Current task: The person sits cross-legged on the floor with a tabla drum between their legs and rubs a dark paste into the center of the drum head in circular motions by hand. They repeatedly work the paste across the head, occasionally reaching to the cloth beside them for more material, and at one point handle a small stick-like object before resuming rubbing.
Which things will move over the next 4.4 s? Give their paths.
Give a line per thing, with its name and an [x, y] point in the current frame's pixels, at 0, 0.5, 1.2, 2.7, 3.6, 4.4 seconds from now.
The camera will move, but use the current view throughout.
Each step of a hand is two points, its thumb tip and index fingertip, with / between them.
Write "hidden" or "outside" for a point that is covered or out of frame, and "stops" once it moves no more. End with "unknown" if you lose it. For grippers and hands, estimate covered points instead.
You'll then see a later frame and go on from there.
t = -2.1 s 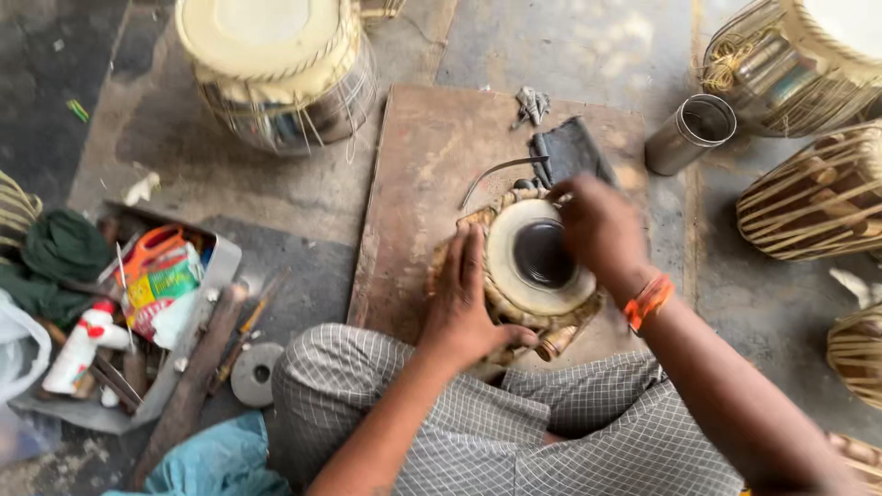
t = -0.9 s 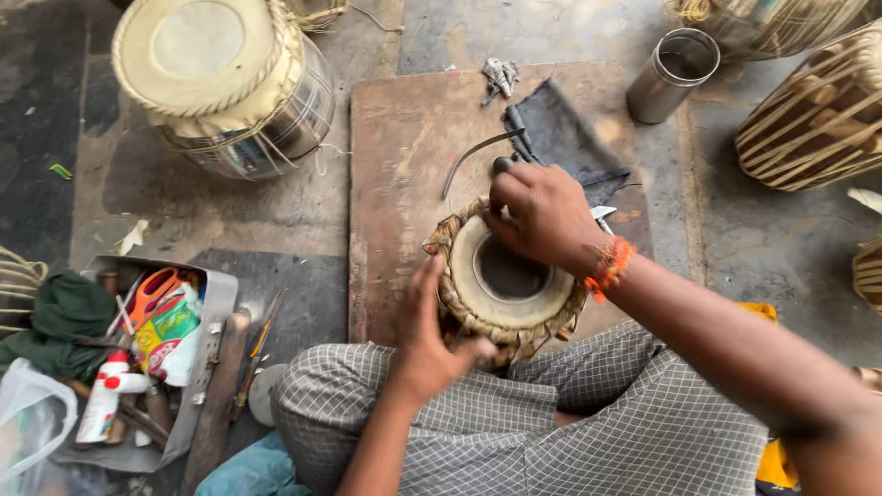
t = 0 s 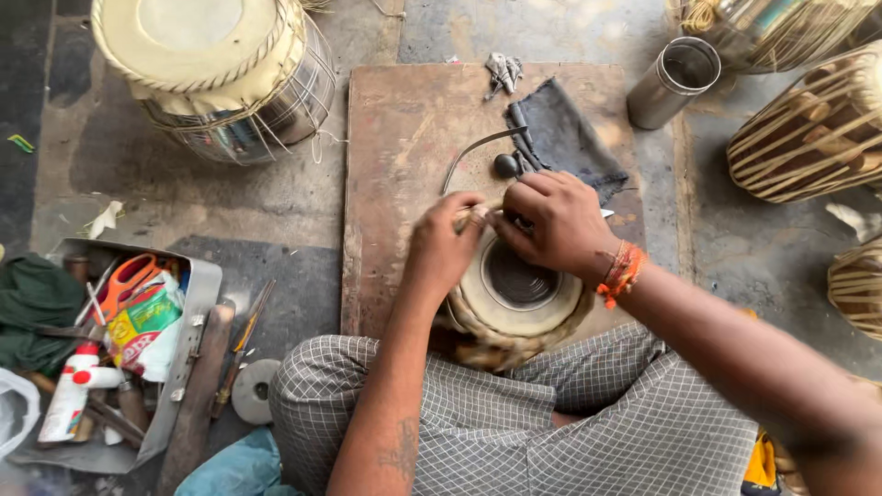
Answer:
small tabla drum with black center: [515, 282] [512, 273] [522, 280] [536, 276] [528, 268] [515, 280]
left hand: [481, 210]/[477, 202] [471, 224]/[471, 203] [483, 220]/[481, 204] [483, 227]/[486, 213] [457, 214]/[456, 231] [446, 207]/[447, 218]
right hand: [494, 271]/[512, 259] [484, 308]/[486, 289] [516, 264]/[518, 247] [500, 305]/[511, 292] [483, 308]/[477, 286] [511, 248]/[515, 233]

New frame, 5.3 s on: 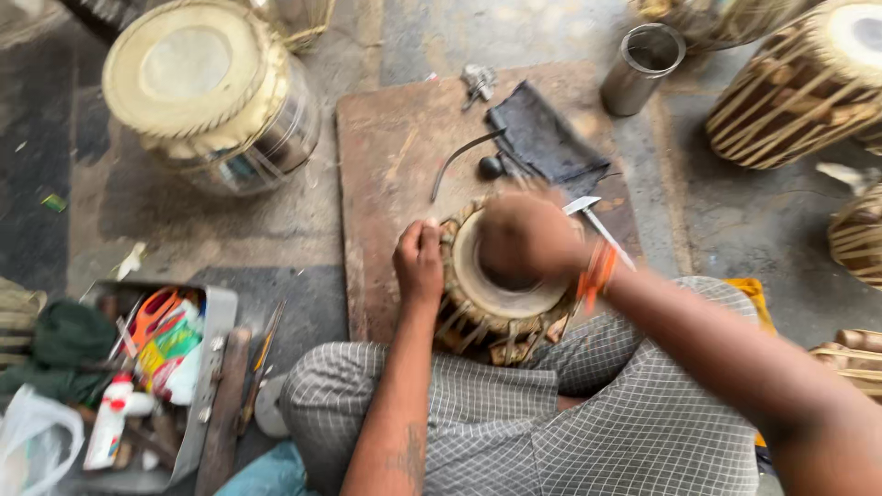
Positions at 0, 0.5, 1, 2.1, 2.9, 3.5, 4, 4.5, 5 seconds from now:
small tabla drum with black center: [510, 278] [506, 269] [503, 272] [500, 272] [505, 256] [509, 275] stops
smooth black polishing stone: hidden hidden [494, 433] [457, 346] [468, 319] [413, 298] [392, 268] [395, 268] [399, 267]
left hand: [429, 225]/[436, 232] [454, 284]/[450, 274] [517, 421]/[507, 413] [500, 342]/[421, 281] [515, 326]/[437, 259] [457, 295]/[425, 264] [407, 238]/[400, 250] [413, 239]/[405, 249] [419, 238]/[410, 246]
right hand: [488, 234]/[493, 224] [567, 151]/[561, 190] [559, 319]/[557, 230] [521, 327]/[509, 265] [567, 274]/[551, 218] [546, 360]/[527, 292] [553, 369]/[523, 314] [588, 350]/[557, 263] [554, 341]/[537, 273]

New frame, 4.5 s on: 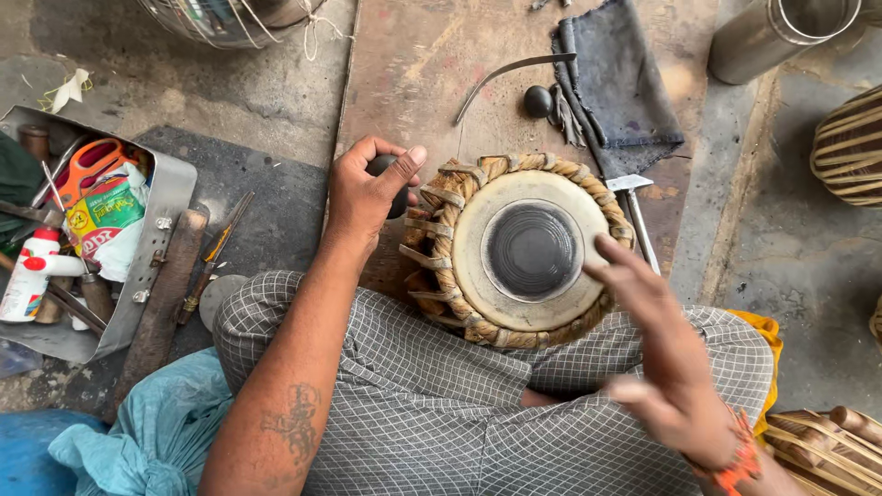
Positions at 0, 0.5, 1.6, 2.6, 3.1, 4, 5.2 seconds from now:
left hand: [421, 154]/[408, 162] [428, 155]/[415, 160] [429, 148]/[415, 154] [428, 143]/[415, 148] [433, 141]/[419, 148] [421, 145]/[407, 152] [382, 145]/[394, 134]
right hand: [596, 381]/[597, 258] [549, 335]/[559, 249] [565, 359]/[601, 257] [567, 196]/[589, 133] [584, 194]/[589, 118] [529, 331]/[528, 272] [532, 320]/[546, 240]

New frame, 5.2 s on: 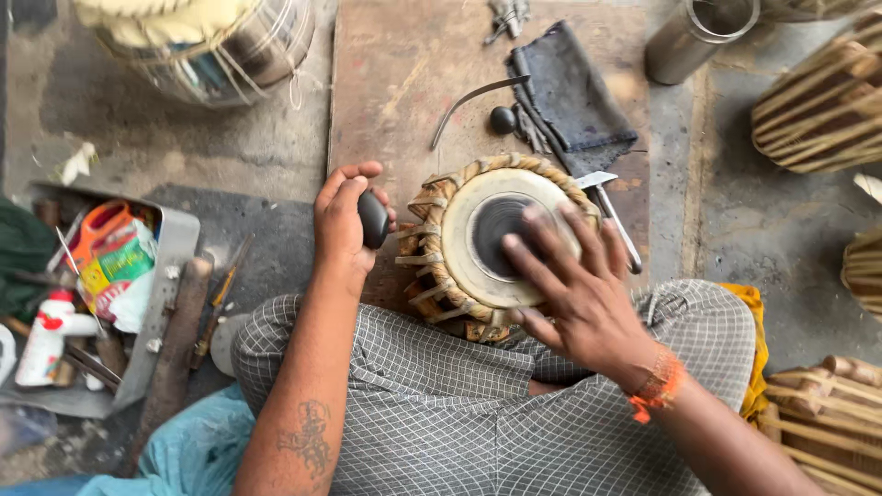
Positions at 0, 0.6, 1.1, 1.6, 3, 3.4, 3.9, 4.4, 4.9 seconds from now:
left hand: [364, 180]/[374, 169] [456, 122]/[456, 106] [501, 185]/[511, 185] [510, 165]/[498, 172] [515, 185]/[505, 194] [548, 201]/[540, 204] [535, 162]/[522, 170] [523, 164]/[530, 160] [561, 180]/[560, 180]
right hand: [519, 314]/[519, 239] [480, 348]/[460, 267] [556, 208]/[588, 142] [552, 208]/[546, 169] [572, 200]/[552, 167] [523, 309]/[576, 203] [521, 318]/[571, 195] [522, 319]/[562, 204] [520, 316]/[557, 207]

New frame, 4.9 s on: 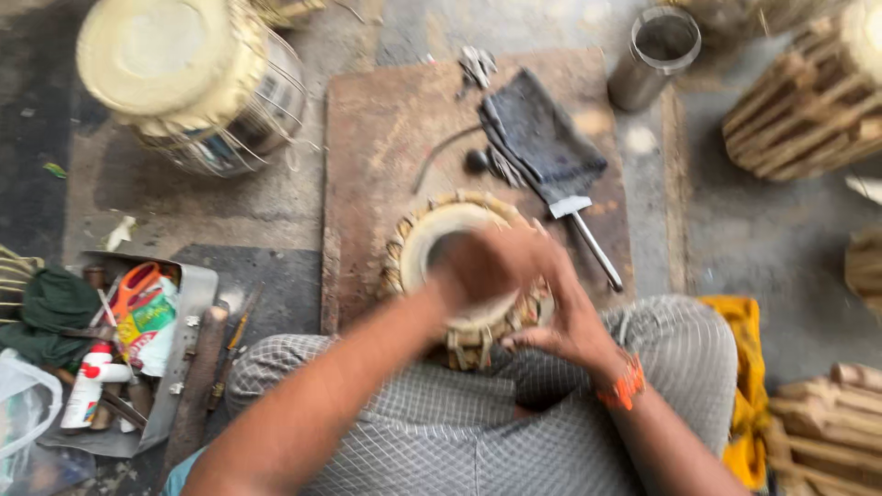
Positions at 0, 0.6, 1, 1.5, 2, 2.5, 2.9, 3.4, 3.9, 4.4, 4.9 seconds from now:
left hand: [522, 215]/[523, 215] [527, 188]/[523, 190] [519, 202]/[512, 195] [499, 216]/[507, 197] [501, 268]/[510, 255] [492, 246]/[487, 242] [510, 222]/[500, 224] [501, 220]/[504, 220] [508, 238]/[513, 239] [504, 219]/[512, 225] unknown
right hand: [505, 346]/[532, 238] [505, 340]/[532, 238] [508, 337]/[523, 248] [503, 340]/[540, 224] [505, 340]/[541, 224] [502, 342]/[541, 229] [532, 289]/[521, 205] [495, 341]/[531, 220] [498, 347]/[530, 228] stops

